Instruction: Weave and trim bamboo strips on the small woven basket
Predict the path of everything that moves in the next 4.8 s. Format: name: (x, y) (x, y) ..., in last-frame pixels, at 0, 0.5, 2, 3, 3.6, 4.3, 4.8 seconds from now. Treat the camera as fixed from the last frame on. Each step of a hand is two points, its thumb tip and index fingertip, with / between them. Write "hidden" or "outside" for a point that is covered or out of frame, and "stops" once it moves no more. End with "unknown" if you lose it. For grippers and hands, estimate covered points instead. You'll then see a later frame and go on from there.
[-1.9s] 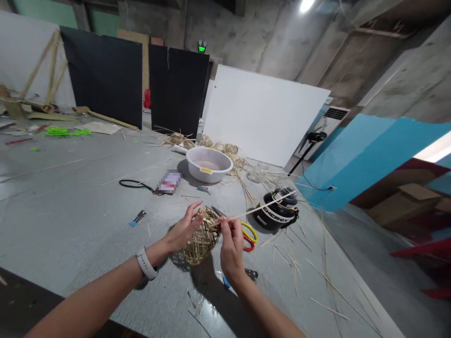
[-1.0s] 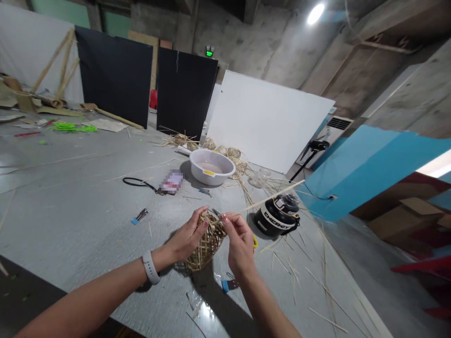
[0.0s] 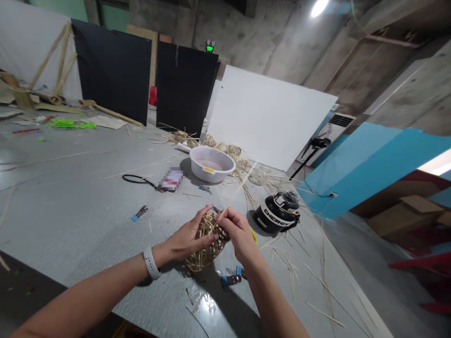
small woven bamboo basket: (204, 241) (207, 242) (205, 236) (198, 233) (198, 233) (196, 235) (195, 236)
long thin bamboo strip: (240, 189) (239, 189) (256, 203) (228, 195) (250, 205) (255, 207) (256, 207)
left hand: (214, 237)/(212, 206) (212, 229)/(212, 207) (204, 261)/(211, 202) (198, 252)/(208, 200) (199, 253)/(208, 200) (206, 232)/(210, 203) (205, 231)/(210, 205)
right hand: (217, 219)/(219, 224) (222, 211)/(225, 222) (229, 213)/(227, 220) (212, 223)/(212, 222) (210, 220)/(214, 218) stops

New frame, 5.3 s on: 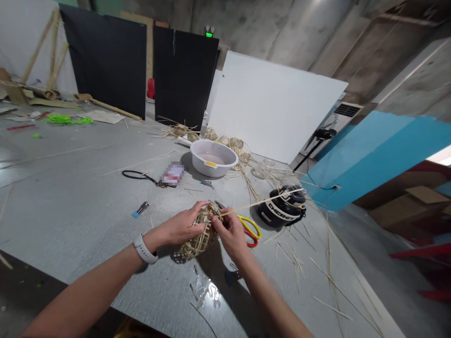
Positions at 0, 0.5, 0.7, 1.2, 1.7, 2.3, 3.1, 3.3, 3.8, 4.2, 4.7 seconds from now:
small woven bamboo basket: (198, 233) (199, 234) (199, 235) (199, 235) (199, 236) (199, 237) (205, 236) (208, 233) (211, 234) (214, 236) (212, 225)
long thin bamboo strip: (261, 202) (261, 203) (261, 203) (261, 201) (261, 201) (260, 201) (256, 202) (255, 200) (251, 191) (246, 194) (243, 194)
left hand: (204, 225)/(212, 204) (205, 224)/(211, 216) (204, 224)/(212, 216) (204, 224)/(211, 216) (204, 224)/(212, 218) (203, 225)/(207, 220) (209, 230)/(211, 217) (214, 243)/(213, 210) (213, 247)/(215, 216) (213, 250)/(217, 220) (213, 237)/(213, 217)
right hand: (212, 216)/(217, 218) (213, 216)/(217, 217) (213, 216)/(217, 217) (213, 217)/(218, 219) (212, 218)/(219, 219) (211, 219)/(217, 220) (223, 209)/(220, 219) (230, 204)/(227, 219) (228, 205)/(229, 217) (226, 207)/(229, 219) (218, 232)/(218, 222)

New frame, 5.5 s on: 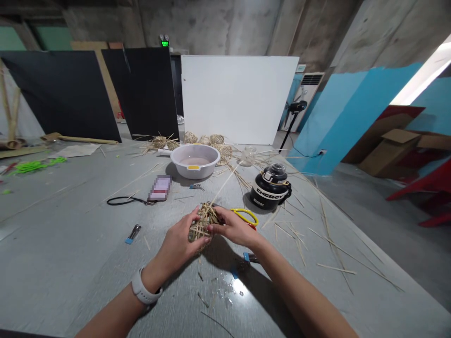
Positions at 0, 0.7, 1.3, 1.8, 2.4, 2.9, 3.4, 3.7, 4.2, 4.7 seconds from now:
small woven bamboo basket: (202, 224) (202, 226) (202, 227) (177, 243) (201, 249) (199, 262) (193, 267) (191, 264) (193, 260) (194, 258)
long thin bamboo strip: (226, 182) (230, 178) (233, 175) (203, 171) (228, 191) (219, 222) (211, 244) (216, 229) (218, 235) (218, 236)
left hand: (205, 238)/(201, 216) (208, 239)/(200, 205) (207, 239)/(208, 210) (162, 221)/(200, 225) (198, 261)/(208, 210) (205, 236)/(213, 219) (204, 241)/(214, 230) (203, 244)/(213, 226) (200, 248)/(213, 220) (200, 249)/(212, 219)
right hand: (205, 229)/(207, 222) (204, 234)/(207, 229) (203, 233)/(200, 224) (231, 197)/(224, 198) (211, 208)/(210, 207) (239, 195)/(219, 206) (214, 234)/(225, 234) (220, 229)/(232, 232) (220, 233)/(230, 238) (220, 235)/(231, 240)

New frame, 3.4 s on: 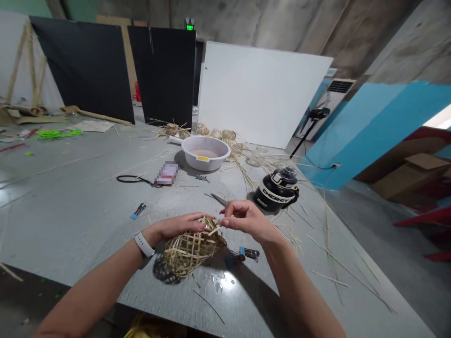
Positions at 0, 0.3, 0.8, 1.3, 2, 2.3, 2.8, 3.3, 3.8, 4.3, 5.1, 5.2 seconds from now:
small woven bamboo basket: (192, 249) (192, 245) (195, 242) (196, 241) (196, 240) (196, 240) (196, 242) (196, 242) (193, 243) (191, 244) (190, 234) (196, 227)
long thin bamboo strip: (214, 230) (222, 217) (223, 223) (223, 224) (222, 223) (223, 223) (224, 225) (223, 231) (221, 225) (216, 229) hidden hidden
left hand: (207, 227)/(217, 220) (205, 230)/(216, 216) (203, 232)/(217, 210) (203, 233)/(217, 209) (203, 232)/(217, 208) (203, 231)/(216, 208) (205, 234)/(218, 210) (208, 235)/(217, 210) (205, 227)/(215, 215) (207, 229)/(215, 219) (203, 224)/(207, 208) (203, 232)/(205, 199)
right hand: (220, 221)/(229, 224) (226, 218)/(237, 223) (226, 221)/(234, 228) (226, 223)/(234, 230) (225, 223)/(234, 231) (226, 224)/(235, 232) (225, 226)/(235, 235) (218, 230)/(229, 238) (223, 225)/(226, 230) (216, 229)/(217, 228) (205, 225)/(206, 210) (208, 219)/(211, 205)

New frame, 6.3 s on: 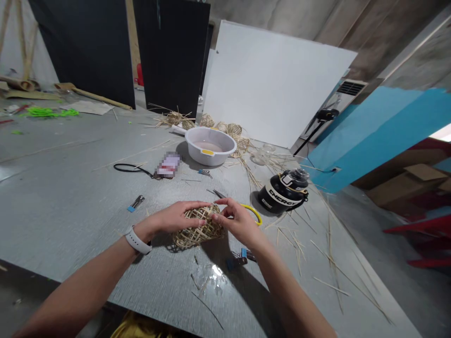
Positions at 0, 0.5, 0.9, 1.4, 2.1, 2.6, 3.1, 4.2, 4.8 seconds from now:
left hand: (207, 223)/(214, 206) (205, 219)/(206, 210) (204, 221)/(207, 214) (205, 222)/(204, 216) (204, 220)/(204, 215) (204, 222)/(205, 217) (205, 219)/(206, 213) stops
right hand: (212, 214)/(214, 205) (212, 210)/(217, 205) (210, 210)/(217, 206) (207, 213)/(216, 206) (210, 209)/(214, 204) (208, 213)/(213, 204) (217, 208)/(216, 205) (222, 210)/(221, 205) (223, 212)/(224, 209)

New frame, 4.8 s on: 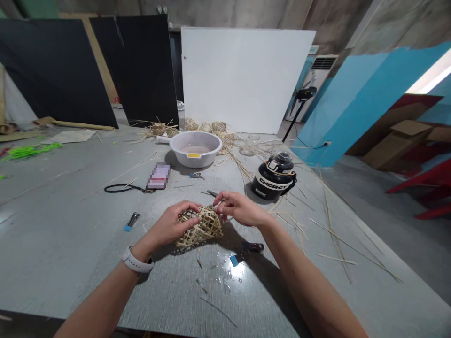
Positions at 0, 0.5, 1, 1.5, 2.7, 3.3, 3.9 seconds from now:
small woven bamboo basket: (199, 228) (200, 229) (199, 237) (203, 225) (202, 209) (205, 209) (203, 206)
left hand: (200, 218)/(200, 215) (201, 218)/(201, 213) (203, 227)/(205, 213) (202, 237)/(205, 201) (204, 220)/(197, 194) (205, 222)/(209, 202) (194, 205)/(186, 183)
right hand: (215, 211)/(216, 208) (217, 208)/(216, 207) (209, 219)/(206, 216) (212, 217)/(210, 218) (229, 186)/(224, 185) (223, 190)/(222, 195) (212, 203)/(211, 180)

